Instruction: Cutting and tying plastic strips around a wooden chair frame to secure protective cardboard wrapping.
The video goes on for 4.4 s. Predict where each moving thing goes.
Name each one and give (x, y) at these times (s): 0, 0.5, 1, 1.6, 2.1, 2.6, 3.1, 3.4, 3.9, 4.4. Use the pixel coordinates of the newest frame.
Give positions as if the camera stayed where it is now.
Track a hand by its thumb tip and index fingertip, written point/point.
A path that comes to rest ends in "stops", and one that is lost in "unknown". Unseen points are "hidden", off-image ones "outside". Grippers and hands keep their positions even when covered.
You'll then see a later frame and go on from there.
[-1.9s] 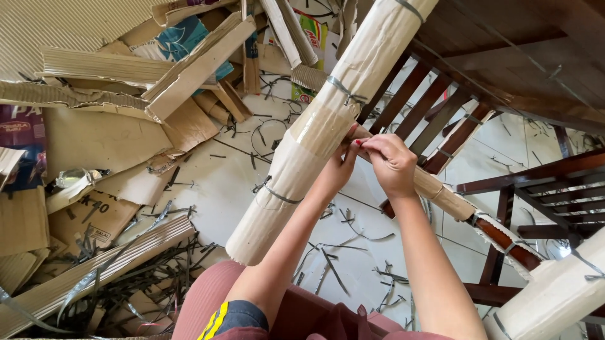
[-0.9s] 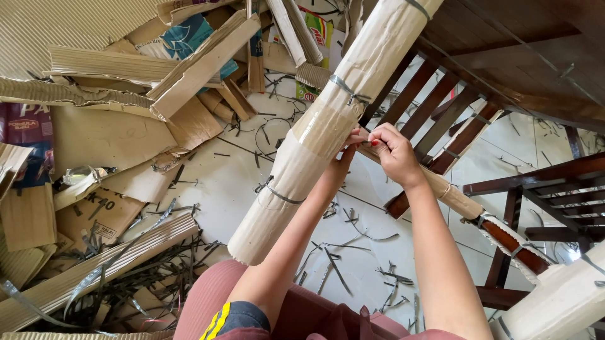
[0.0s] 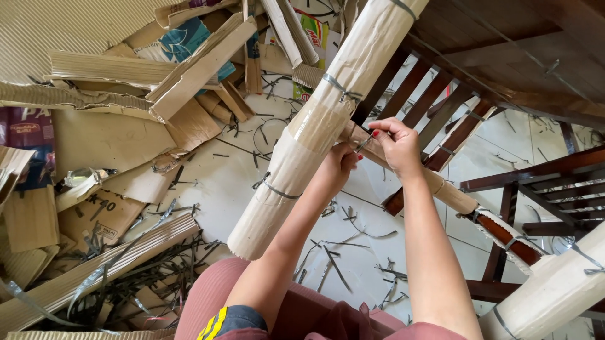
gray plastic tying strip: (364, 143) (362, 145) (363, 142) (361, 147) (362, 140) (356, 143) (354, 138) (356, 135) (364, 136) (362, 126)
left hand: (358, 155)/(357, 159) (352, 175)/(356, 181) (365, 166)/(365, 165) (357, 160)/(361, 159) (353, 161)/(362, 160) (347, 157)/(351, 167) (351, 157)/(352, 171) (352, 143)/(357, 154) (355, 143)/(360, 131) (355, 139)/(350, 121)
right hand: (371, 130)/(368, 126) (365, 122)/(366, 116) (357, 127)/(365, 133) (358, 130)/(364, 143) (374, 108)/(374, 114) (350, 104)/(356, 96) (354, 110)/(351, 93) (355, 111)/(352, 92) (381, 95)/(383, 100) (358, 127)/(361, 133)

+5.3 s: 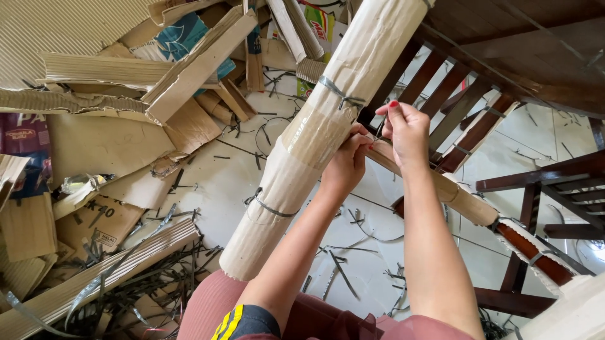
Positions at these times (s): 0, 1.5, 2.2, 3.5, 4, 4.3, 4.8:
left hand: (369, 141)/(372, 144) (374, 139)/(375, 138) (366, 135)/(368, 117) (372, 140)/(373, 133) (373, 141)/(370, 138) (371, 144)/(367, 143) (368, 158)/(366, 158)
right hand: (394, 98)/(379, 110) (396, 101)/(379, 110) (374, 138)/(378, 136) (379, 140)/(377, 142) (377, 138)/(375, 138) (377, 136)/(378, 135) (380, 133)/(379, 133)

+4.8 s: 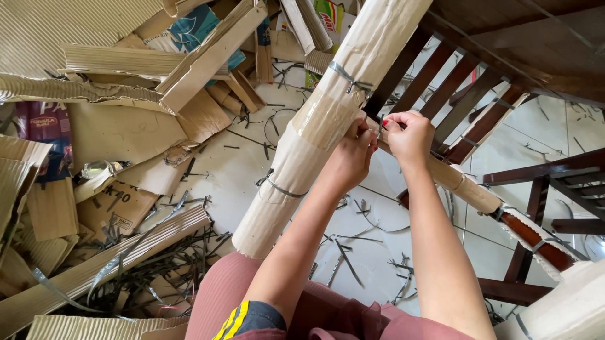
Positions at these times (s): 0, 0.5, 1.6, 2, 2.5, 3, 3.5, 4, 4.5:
gray plastic tying strip: (380, 129) (379, 131) (391, 139) stops
gray plastic tying strip: hidden hidden (344, 248) (346, 243) (329, 240) (344, 236) (349, 216) (349, 212) (327, 229)
left hand: (373, 146)/(371, 146) (376, 147)/(369, 150) (326, 241)/(317, 225) (324, 238)/(316, 235) (321, 238)/(318, 235) (345, 233)/(343, 231) (346, 216)/(346, 215) (332, 190)/(338, 194) (316, 178)/(322, 174)
right hand: (386, 123)/(385, 123) (387, 121)/(385, 122) (376, 265)/(355, 257) (352, 254)/(345, 256) (327, 254)/(331, 235) (335, 248)/(338, 235) (350, 223)/(355, 222) (362, 215)/(367, 211) (328, 244)/(329, 242)

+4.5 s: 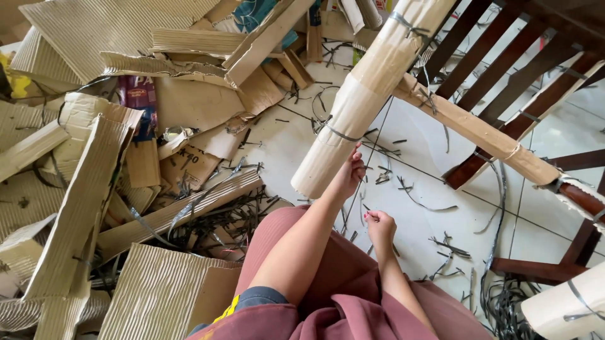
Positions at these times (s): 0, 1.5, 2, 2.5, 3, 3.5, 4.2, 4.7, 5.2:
gray plastic tying strip: (364, 196) (440, 128) (436, 135) (440, 133) (443, 125) (443, 132) (445, 136) (446, 135) (452, 138)
left hand: (354, 144)/(359, 140) (424, 149)/(432, 152) (425, 153)/(432, 157) (431, 145)/(432, 149) (436, 146)/(440, 144) (431, 149)/(436, 149) (435, 150)/(442, 145) (439, 139)/(447, 141) (427, 161)/(431, 150)
right hand: (365, 215)/(367, 213) (454, 109)/(457, 105) (446, 111)/(443, 108) (433, 108)/(436, 116) (428, 109)/(439, 123) (436, 127)/(447, 104) (448, 133)/(446, 114) (459, 119)/(457, 117) (464, 118)/(464, 116)

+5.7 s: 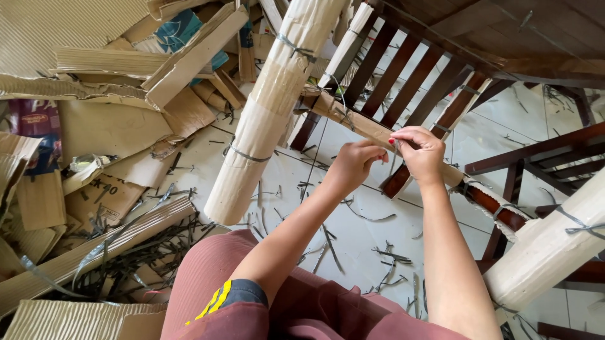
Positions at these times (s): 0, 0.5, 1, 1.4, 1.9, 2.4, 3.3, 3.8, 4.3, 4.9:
gray plastic tying strip: (393, 153) (391, 140) (393, 138) (398, 142) (393, 140) (388, 138) (384, 146) (383, 148) (383, 134) (388, 134)
left hand: (377, 153)/(387, 156) (375, 140)/(392, 132) (384, 144)/(386, 125) (389, 149)/(381, 111) (387, 149)/(381, 124) (384, 146)/(392, 132) (378, 162)/(379, 164) (371, 172)/(375, 177) (381, 136)/(382, 137) (380, 137)/(386, 135)
right hand: (392, 138)/(392, 138) (391, 141)/(393, 142) (389, 145)/(390, 143) (402, 140)/(403, 135) (393, 137)/(397, 133) (392, 139)/(392, 138) (390, 133)/(393, 134) (384, 131)/(383, 133) (390, 124)/(387, 126) (390, 125)/(393, 123)

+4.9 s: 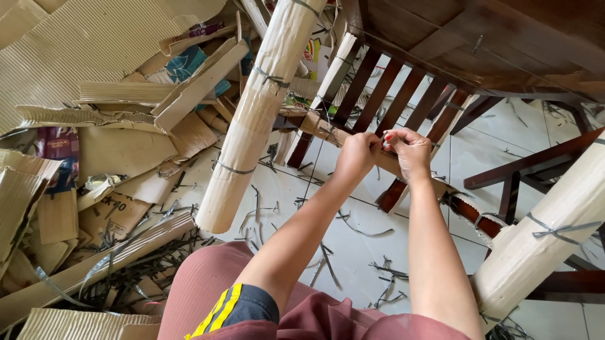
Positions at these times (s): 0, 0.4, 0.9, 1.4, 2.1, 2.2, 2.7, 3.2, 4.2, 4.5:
gray plastic tying strip: (383, 142) (377, 129) (370, 137) (371, 141) (370, 142) (370, 142) (374, 146) (375, 148) (391, 162) hidden
gray plastic tying strip: hidden hidden hidden hidden hidden hidden hidden hidden (332, 267) (319, 250)
left hand: (375, 145)/(381, 143) (372, 140)/(375, 140) (368, 136)/(369, 137) (368, 135)/(369, 137) (373, 145)/(362, 127) (366, 145)/(362, 137) (374, 148)/(375, 145) (374, 163)/(371, 161) (322, 305)/(316, 304) (323, 306)/(317, 305)
right hand: (384, 133)/(387, 131) (380, 148)/(386, 118) (377, 144)/(374, 141) (375, 146)/(377, 142) (376, 145)/(374, 145) (377, 146)/(375, 148) (379, 147)/(379, 146) (388, 136)/(389, 137) (338, 260)/(336, 260) (330, 241)/(336, 246)

